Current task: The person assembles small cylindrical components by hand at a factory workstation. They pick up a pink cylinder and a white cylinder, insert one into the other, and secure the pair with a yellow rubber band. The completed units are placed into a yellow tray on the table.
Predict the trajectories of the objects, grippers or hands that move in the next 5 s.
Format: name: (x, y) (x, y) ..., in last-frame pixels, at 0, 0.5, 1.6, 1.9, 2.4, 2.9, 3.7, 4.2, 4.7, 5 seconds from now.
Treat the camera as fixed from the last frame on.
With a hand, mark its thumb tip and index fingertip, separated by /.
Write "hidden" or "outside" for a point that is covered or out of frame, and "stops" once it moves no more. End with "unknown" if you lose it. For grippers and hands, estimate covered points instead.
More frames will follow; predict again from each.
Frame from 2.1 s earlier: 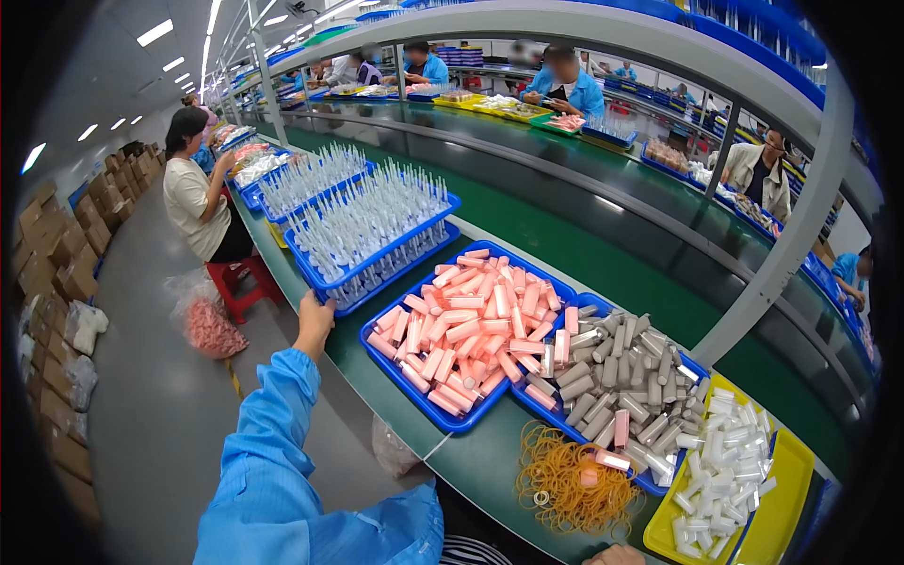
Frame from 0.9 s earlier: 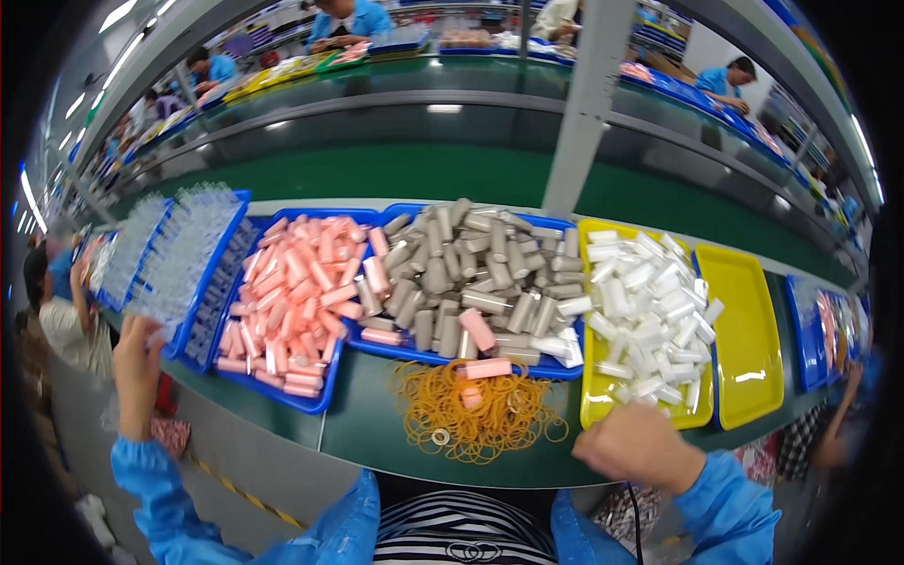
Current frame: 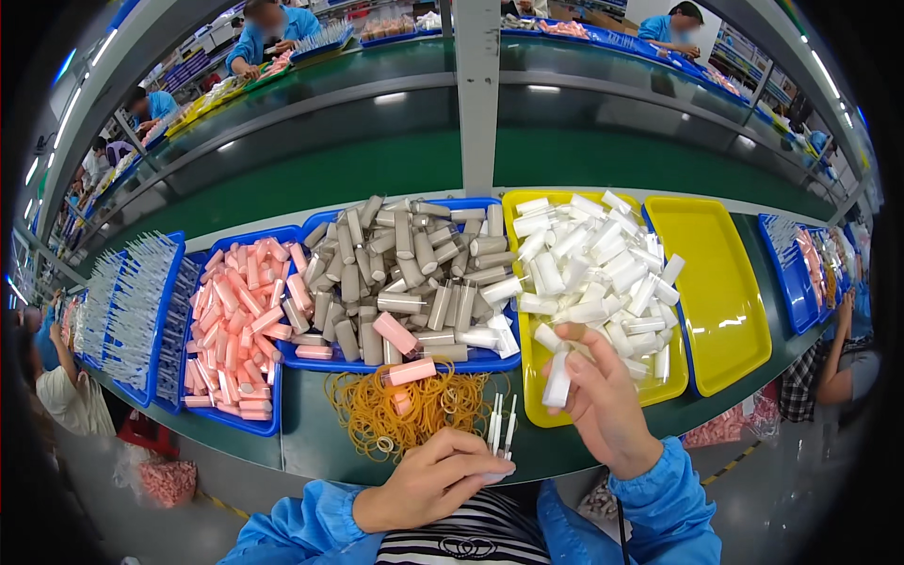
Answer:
white three-prong applicator holder: (500, 438) (492, 457) (484, 444) (476, 446) (451, 445) (450, 438) (464, 439) (459, 439) (423, 436) (364, 413)
white cylinder: (558, 380) (528, 403) (503, 442) (487, 442) (463, 441) (460, 433) (471, 441) (462, 441) (428, 430) (356, 409)
gray cylinder: hidden hidden hidden hidden (464, 305) (493, 345) (494, 376) (484, 395) (434, 432) (375, 400)
left hand: (491, 479)/(510, 462) (473, 497)/(487, 477) (473, 477)/(473, 462) (469, 483)/(470, 468) (451, 487)/(447, 467) (449, 476)/(451, 456) (452, 486)/(472, 470) (446, 488)/(468, 470) (432, 470)/(414, 453) (389, 442)/(372, 426)
right hand: (573, 356)/(562, 334) (532, 371)/(532, 361) (491, 446)/(513, 402) (508, 406)/(503, 373) (499, 330)/(482, 306) (490, 367)/(500, 330) (496, 371)/(493, 338) (483, 394)/(485, 356) (440, 433)/(431, 384) (403, 326)/(395, 299)

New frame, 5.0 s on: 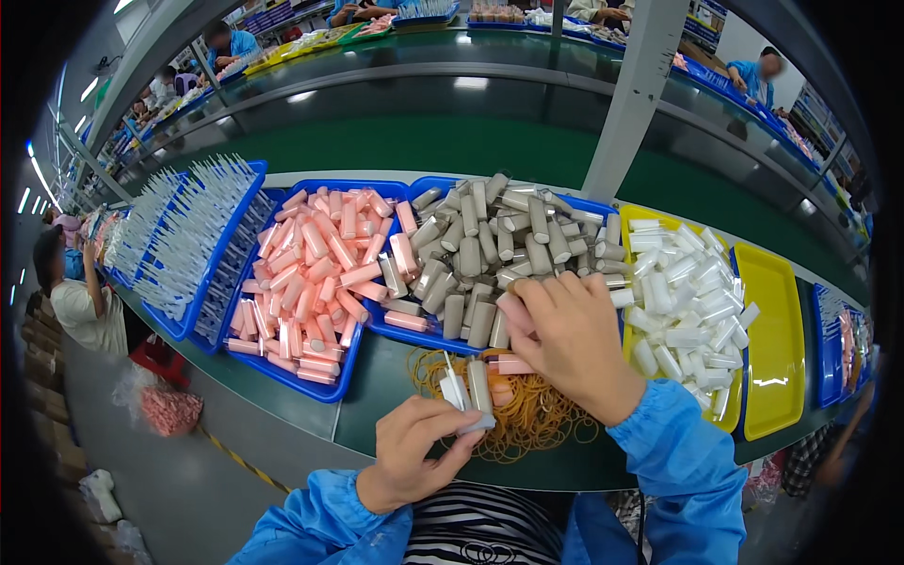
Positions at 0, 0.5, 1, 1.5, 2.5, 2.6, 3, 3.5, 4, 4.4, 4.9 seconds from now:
white three-prong applicator holder: (463, 398) (519, 427) (571, 474) (565, 473) (546, 487) (539, 488) (513, 472) (502, 466) (534, 428) (545, 431) (483, 392)
white cylinder: (455, 393) (508, 412) (561, 455) (560, 447) (538, 459) (532, 460) (506, 439) (497, 432) (534, 438) (537, 431) (476, 382)
gray cylinder: (479, 387) (538, 418) (580, 473) (575, 465) hidden hidden hidden hidden (523, 416) (545, 402) (481, 363)
pink cylinder: (514, 312) (587, 370) (615, 417) (598, 447) (558, 461) (553, 458) (526, 438) (516, 432) (550, 418) (561, 419) (502, 385)
yellow rubber band: hidden hidden hidden hidden hidden hidden (551, 381) (591, 349) (581, 405) (589, 414) (479, 399)
left hand: (478, 432)/(475, 414) (514, 470)/(540, 455) (541, 507)/(580, 504) (535, 502)/(576, 495) (542, 460)/(571, 449) (523, 440)/(570, 449) (499, 424)/(546, 441) (486, 410)/(533, 436) (559, 429)/(550, 398) (576, 452)/(574, 428) (528, 411)/(514, 379)
right hand: (523, 316)/(526, 287) (611, 365)/(596, 361) (620, 363)/(603, 405) (599, 402)/(593, 427) (535, 484)/(552, 416) (528, 486)/(545, 418) (565, 397)/(564, 376) (605, 365)/(612, 352) (586, 419)/(590, 408) (586, 438)/(590, 388) (607, 457)/(602, 407)

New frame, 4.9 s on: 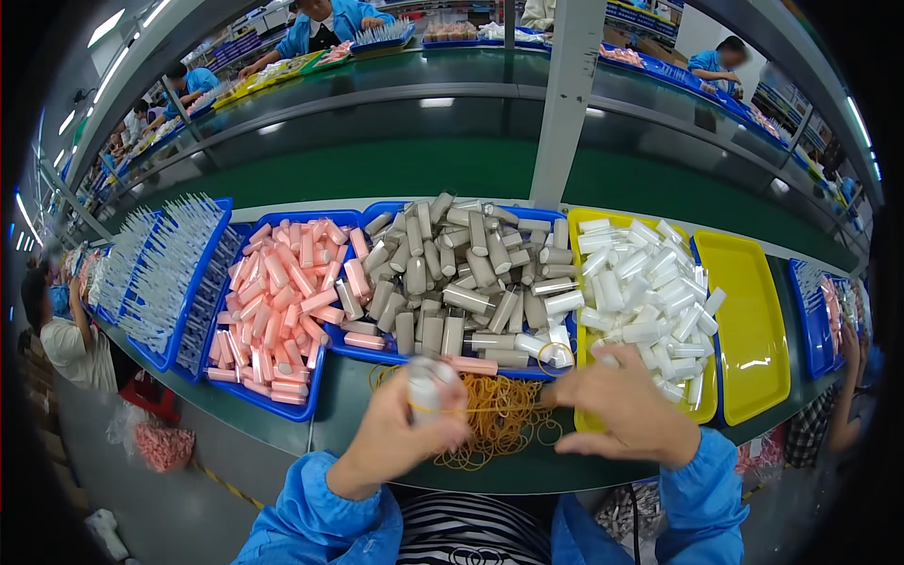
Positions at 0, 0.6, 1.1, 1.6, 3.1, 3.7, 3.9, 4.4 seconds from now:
white three-prong applicator holder: (431, 400) (506, 428) (507, 436) (515, 477) (532, 483) (532, 483) (539, 473) (533, 479)
white cylinder: (424, 391) (511, 437) (511, 432) (525, 448) (529, 456) hidden hidden hidden
gray cylinder: (427, 373) (495, 418) (496, 422) (504, 444) (545, 452) (537, 454) (551, 441) (543, 449)
pink cylinder: (451, 393) (524, 413) (512, 403) hidden hidden (518, 460) (529, 440) (525, 453)
yellow rubber band: (428, 407) (570, 390) (499, 436) (517, 452) (533, 457) (532, 456) (543, 441) (533, 450)
left hand: (475, 416)/(462, 387) (531, 447)/(503, 366) (542, 461)/(514, 358) (506, 484)/(503, 396) (516, 494)/(528, 413) (518, 497)/(535, 411) (521, 488)/(534, 389) (517, 486)/(534, 411)
right hand: (565, 456)/(555, 407) (536, 459)/(545, 333) (517, 464)/(515, 409) (533, 485)/(537, 406) (538, 481)/(540, 415) (542, 482)/(539, 413) (543, 475)/(553, 402) (541, 475)/(544, 410)

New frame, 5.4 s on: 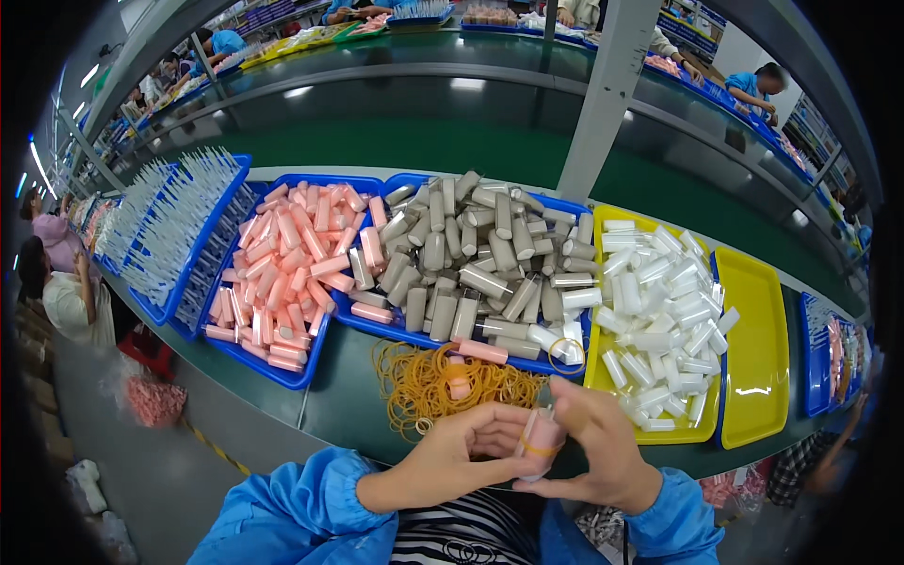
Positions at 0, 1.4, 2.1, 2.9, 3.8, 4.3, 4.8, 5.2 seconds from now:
white three-prong applicator holder: (533, 466) (540, 466) (545, 469) (540, 468) (531, 452) (535, 448) (539, 463) (537, 454)
white cylinder: hidden (538, 434) (544, 439) (543, 430) (535, 421) (529, 413) (541, 420) (552, 425)
pink cylinder: (541, 441) (553, 437) (561, 442) (556, 443) (549, 431) (541, 417) (536, 428) (532, 421)
yellow rubber band: (538, 449) (546, 441) (551, 442) (547, 446) (541, 433) (542, 423) (546, 436) (541, 436)
left hand: (527, 470)/(539, 419) (530, 445)/(549, 419) (535, 454)/(548, 421) (534, 463)/(552, 420) (536, 464)/(549, 409) (529, 446)/(542, 395) (531, 445)/(549, 408) (531, 448)/(540, 397)
right hand: (527, 477)/(544, 413) (530, 464)/(563, 384) (543, 472)/(566, 393) (540, 462)/(589, 420) (547, 443)/(576, 410) (537, 460)/(591, 392) (548, 463)/(576, 394) (545, 466)/(577, 389)

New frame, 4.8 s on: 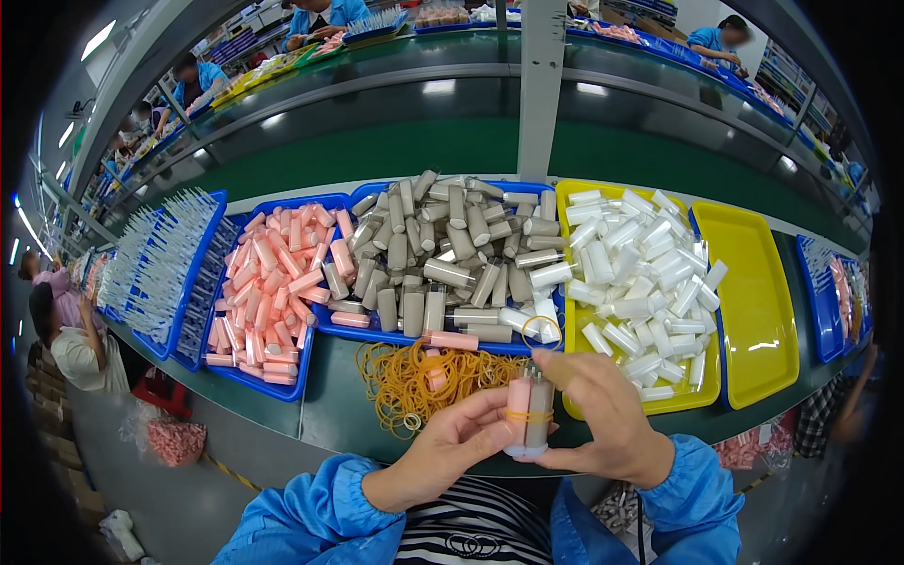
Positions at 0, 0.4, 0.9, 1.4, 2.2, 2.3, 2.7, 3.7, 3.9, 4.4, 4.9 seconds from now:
white three-prong applicator holder: (525, 445) (525, 437) (541, 424) (536, 456) (540, 460) (540, 460) (546, 402) (715, 221) stops
white cylinder: (519, 401) (530, 405) (543, 411) hidden hidden hidden (551, 382) hidden hidden hidden hidden
gray cylinder: (538, 412) (536, 407) (560, 423) (555, 426) (555, 430) (556, 430) (565, 395) (721, 217) stops
pink cylinder: (517, 410) (515, 404) (535, 429) (537, 425) (535, 430) (536, 430) (542, 401) (712, 218) stops
yellow rubber band: (528, 417) (526, 418) (522, 429) (538, 430) (541, 429) (542, 430) (538, 410) (716, 219) stops
left hand: (510, 427)/(530, 389) (513, 431)/(519, 378) (521, 452)/(518, 376) (525, 458)/(537, 386) (530, 468)/(539, 389) (528, 468)/(542, 390) (528, 455)/(527, 373) (479, 424)/(467, 368) (461, 422)/(444, 368) (412, 417)/(407, 411) (264, 379)/(256, 372)
right hand: (534, 444)/(543, 369) (530, 448)/(544, 364) (542, 448)/(542, 381) (547, 425)/(543, 384) (549, 403)/(529, 386) (550, 402)/(529, 384) (553, 419)/(551, 367) (718, 213)/(732, 205) (729, 219)/(739, 214) (675, 315)/(677, 311) (502, 384)/(504, 372)

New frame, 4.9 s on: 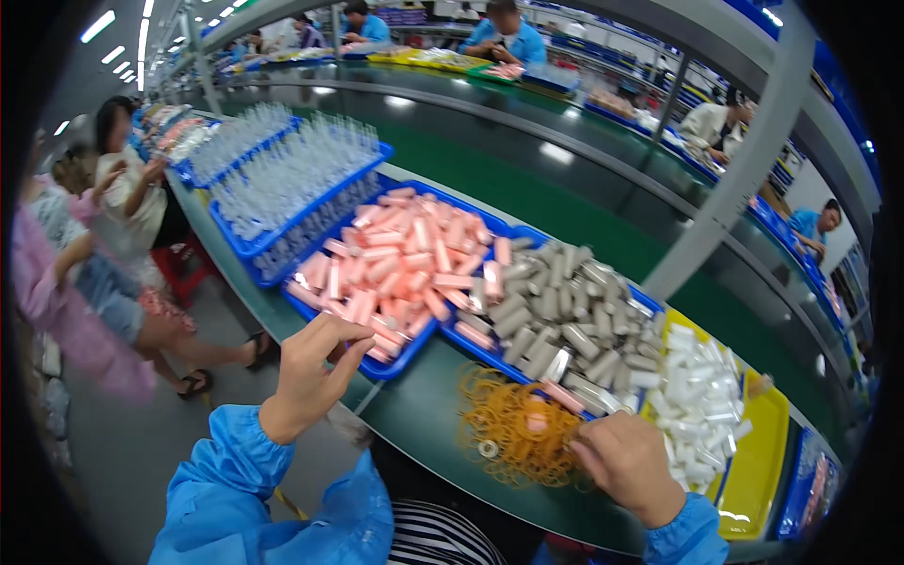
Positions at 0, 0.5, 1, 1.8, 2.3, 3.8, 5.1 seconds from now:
white three-prong applicator holder: hidden hidden (265, 206) (581, 494) (575, 501) (543, 472) (550, 477)
white cylinder: hidden hidden (687, 426) (636, 456) (623, 464) (560, 473) (562, 482)
left hand: (367, 345)/(365, 335) (298, 252)/(297, 247) (261, 211)/(265, 200) (537, 522)/(570, 518) (539, 528)/(567, 518) (515, 498)/(527, 485) (529, 510)/(550, 497)
right hand: (579, 446)/(589, 437) (563, 403)/(580, 395) (690, 430)/(698, 419) (644, 454)/(652, 424) (627, 458)/(629, 437) (555, 493)/(586, 447) (631, 385)/(630, 372)

